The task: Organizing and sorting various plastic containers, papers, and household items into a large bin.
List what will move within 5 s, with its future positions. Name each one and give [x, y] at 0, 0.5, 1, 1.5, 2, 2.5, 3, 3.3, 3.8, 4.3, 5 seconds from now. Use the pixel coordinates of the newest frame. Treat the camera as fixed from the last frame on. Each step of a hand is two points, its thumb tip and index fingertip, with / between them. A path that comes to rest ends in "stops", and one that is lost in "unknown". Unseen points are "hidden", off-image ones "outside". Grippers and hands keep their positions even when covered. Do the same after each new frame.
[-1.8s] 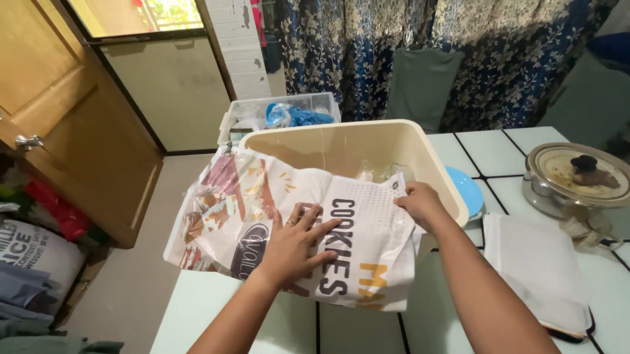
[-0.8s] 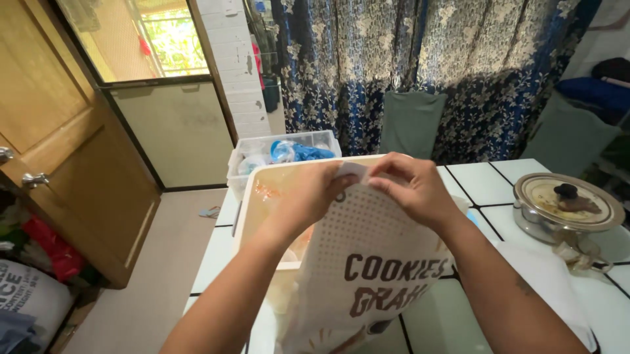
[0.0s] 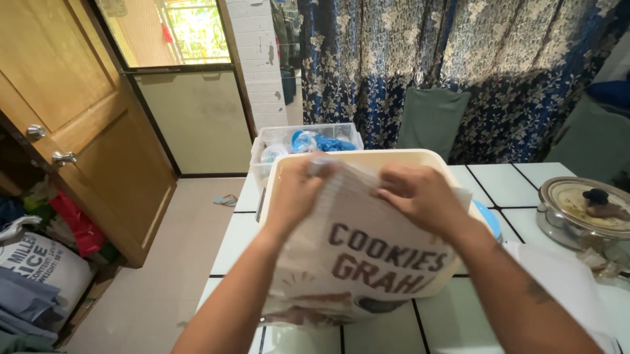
printed cookies graham banner: [359, 251] [357, 234] [376, 249] [365, 242] [368, 242] [353, 243] [352, 259] [363, 268] [359, 264] [354, 257] [352, 258]
left hand: [336, 170]/[338, 167] [284, 153]/[282, 158] [351, 177]/[325, 134] [364, 159]/[352, 156] [286, 155]/[279, 159] [258, 177]/[256, 184] [247, 199]/[244, 210] [256, 213]/[259, 220] [261, 208]/[259, 216] [275, 199]/[272, 202] [304, 197]/[297, 196]
right hand: [377, 190]/[383, 179] [443, 154]/[452, 162] [400, 140]/[416, 150] [393, 166]/[406, 141] [409, 199]/[410, 197] [405, 211]/[414, 210] [429, 205]/[436, 214] [391, 214]/[403, 214] [387, 216]/[390, 213] [390, 225]/[395, 225] [372, 206]/[378, 209]

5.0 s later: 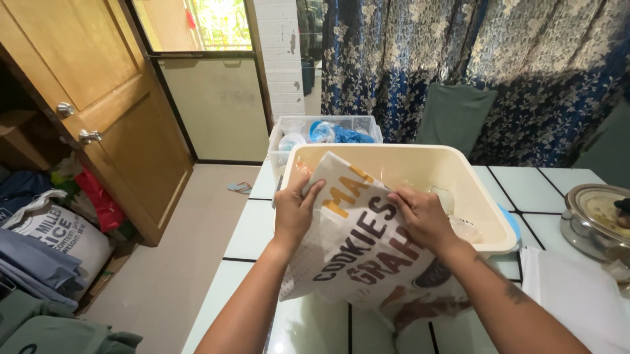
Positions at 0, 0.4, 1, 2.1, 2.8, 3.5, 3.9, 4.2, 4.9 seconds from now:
printed cookies graham banner: [366, 246] [372, 252] [389, 247] [407, 217] [390, 222] [390, 219] [424, 124] [401, 233] [383, 289]
left hand: [321, 183]/[315, 182] [339, 182]/[331, 182] [359, 200]/[346, 185] [344, 214]/[344, 185] [325, 188]/[322, 200] [322, 167]/[318, 185] [330, 99]/[325, 95] [331, 222]/[330, 217] [313, 298]/[300, 276]
right hand: [390, 196]/[395, 199] [383, 185]/[387, 186] [425, 147]/[424, 159] [505, 154]/[510, 153] [457, 211]/[458, 198] [474, 172]/[470, 176] [548, 129]/[531, 126] [485, 220]/[481, 216] [447, 282]/[451, 257]

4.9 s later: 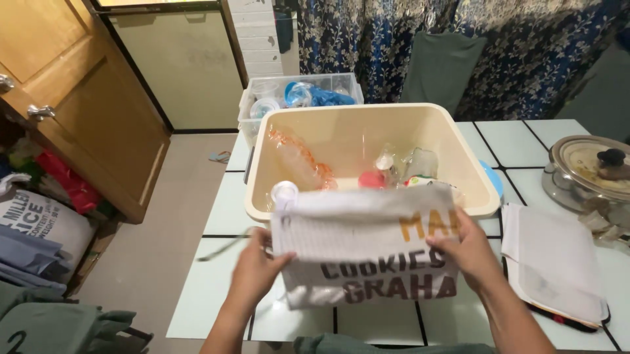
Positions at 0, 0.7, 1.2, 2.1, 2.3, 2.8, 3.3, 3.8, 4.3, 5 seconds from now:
printed cookies graham banner: [366, 248] [366, 290] [373, 322] [372, 313] [379, 320] [379, 314] [368, 301] [337, 279] [336, 271] [371, 262]
left hand: [295, 262]/[281, 241] [351, 283]/[343, 268] [350, 313]/[371, 303] [362, 289]/[352, 279] [376, 295]/[367, 260] [377, 284]/[375, 267] [365, 274]/[374, 258] [321, 222]/[318, 214] [299, 217]/[299, 214] [307, 204]/[303, 207]
right hand: [430, 237]/[435, 212] [432, 278]/[404, 253] [405, 312]/[404, 313] [396, 294]/[391, 279] [400, 285]/[391, 278] [389, 275]/[390, 265] [401, 268]/[404, 257] [414, 273]/[411, 263] [422, 254]/[435, 245] [452, 202]/[435, 197]

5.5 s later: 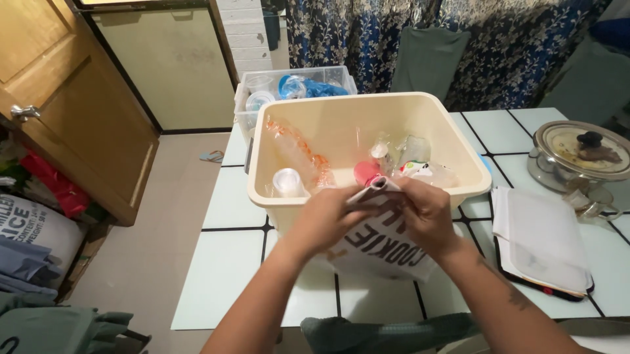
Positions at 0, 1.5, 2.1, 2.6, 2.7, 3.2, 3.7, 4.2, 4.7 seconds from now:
printed cookies graham banner: [374, 241] [361, 252] [356, 259] [348, 257] [350, 255] [365, 270] [389, 229] [390, 207] [403, 206]
left hand: [369, 213]/[358, 182] [325, 215]/[323, 208] [305, 213]/[305, 204] [311, 221]/[322, 205] [323, 215]/[323, 208] [349, 230]/[359, 219] [342, 204]/[337, 186] [347, 198]/[347, 189] [356, 217]/[350, 201]
right hand: [403, 195]/[392, 187] [406, 219]/[409, 217] [416, 226]/[428, 227] [401, 241]/[394, 223] [402, 241]/[395, 231] [397, 225]/[371, 208] [455, 175]/[447, 171] [438, 231]/[441, 206] [447, 221]/[448, 218]

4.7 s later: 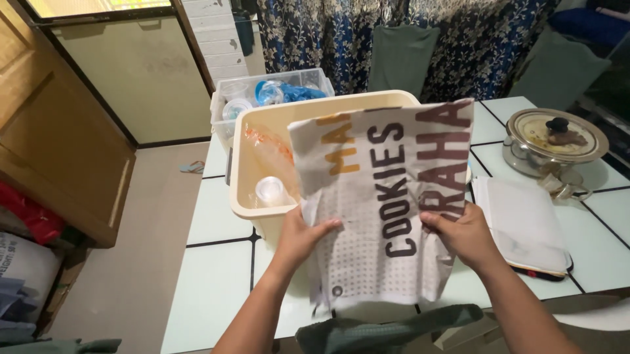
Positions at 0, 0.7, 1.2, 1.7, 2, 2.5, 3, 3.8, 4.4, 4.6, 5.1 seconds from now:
printed cookies graham banner: [382, 205] [391, 271] [384, 239] [392, 230] [432, 265] [504, 243] [579, 236] [542, 239] [557, 267] [560, 258] [547, 231]
translucent rectangular plastic lid: [524, 221] [524, 221] [524, 221] [524, 221] [524, 221] hidden hidden hidden [521, 213] [516, 216] [455, 181]
left hand: [337, 221]/[329, 205] [315, 239]/[314, 243] [338, 235]/[329, 210] [347, 225]/[336, 199] [383, 241]/[402, 236] [452, 227]/[453, 213] [553, 217]/[544, 212] [489, 186]/[491, 192] [512, 242]/[488, 219] [498, 219]/[492, 221] [435, 169]/[421, 163]
right hand: [426, 215]/[427, 213] [440, 223]/[445, 230] [439, 202]/[431, 189] [458, 224]/[449, 221] [502, 224]/[494, 221] [545, 223]/[544, 214] [597, 205]/[597, 196] [558, 253]/[554, 246] [583, 274]/[582, 280] [589, 266]/[580, 265] [573, 238]/[564, 240]

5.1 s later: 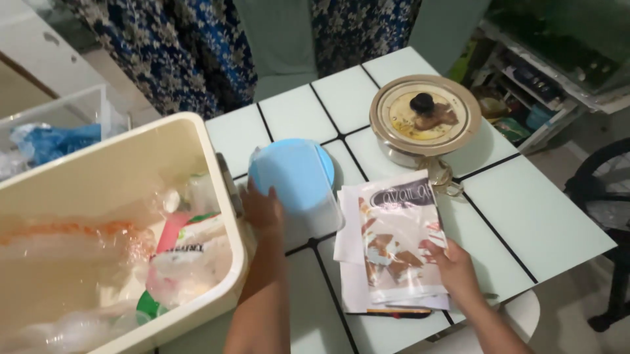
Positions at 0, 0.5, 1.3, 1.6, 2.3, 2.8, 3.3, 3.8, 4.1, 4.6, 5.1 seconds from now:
printed cookies graham banner: [402, 241] [377, 238] [381, 243] [381, 242] [382, 238] [376, 236] [326, 238] [326, 238] [326, 238] hidden hidden
orange-printed plastic sleeve of cups: [79, 244] [79, 244] [79, 244] [79, 244] [79, 244] [79, 244] [79, 244] [79, 244] [83, 231] [107, 222] [106, 261]
left hand: [271, 186]/[255, 180] [378, 230]/[375, 206] [374, 217]/[366, 192] [374, 214]/[369, 189] [373, 218]/[363, 191] [366, 261]/[360, 236] [224, 174]/[182, 125] outside outside outside outside
right hand: [428, 245]/[423, 244] [397, 256]/[411, 229] [375, 218]/[380, 191] [376, 216]/[381, 187] [374, 247]/[386, 218] [371, 243]/[382, 214] [277, 166]/[290, 116] [54, 229]/[29, 178] [13, 225]/outside [75, 267]/[50, 256] [86, 202]/[90, 204]

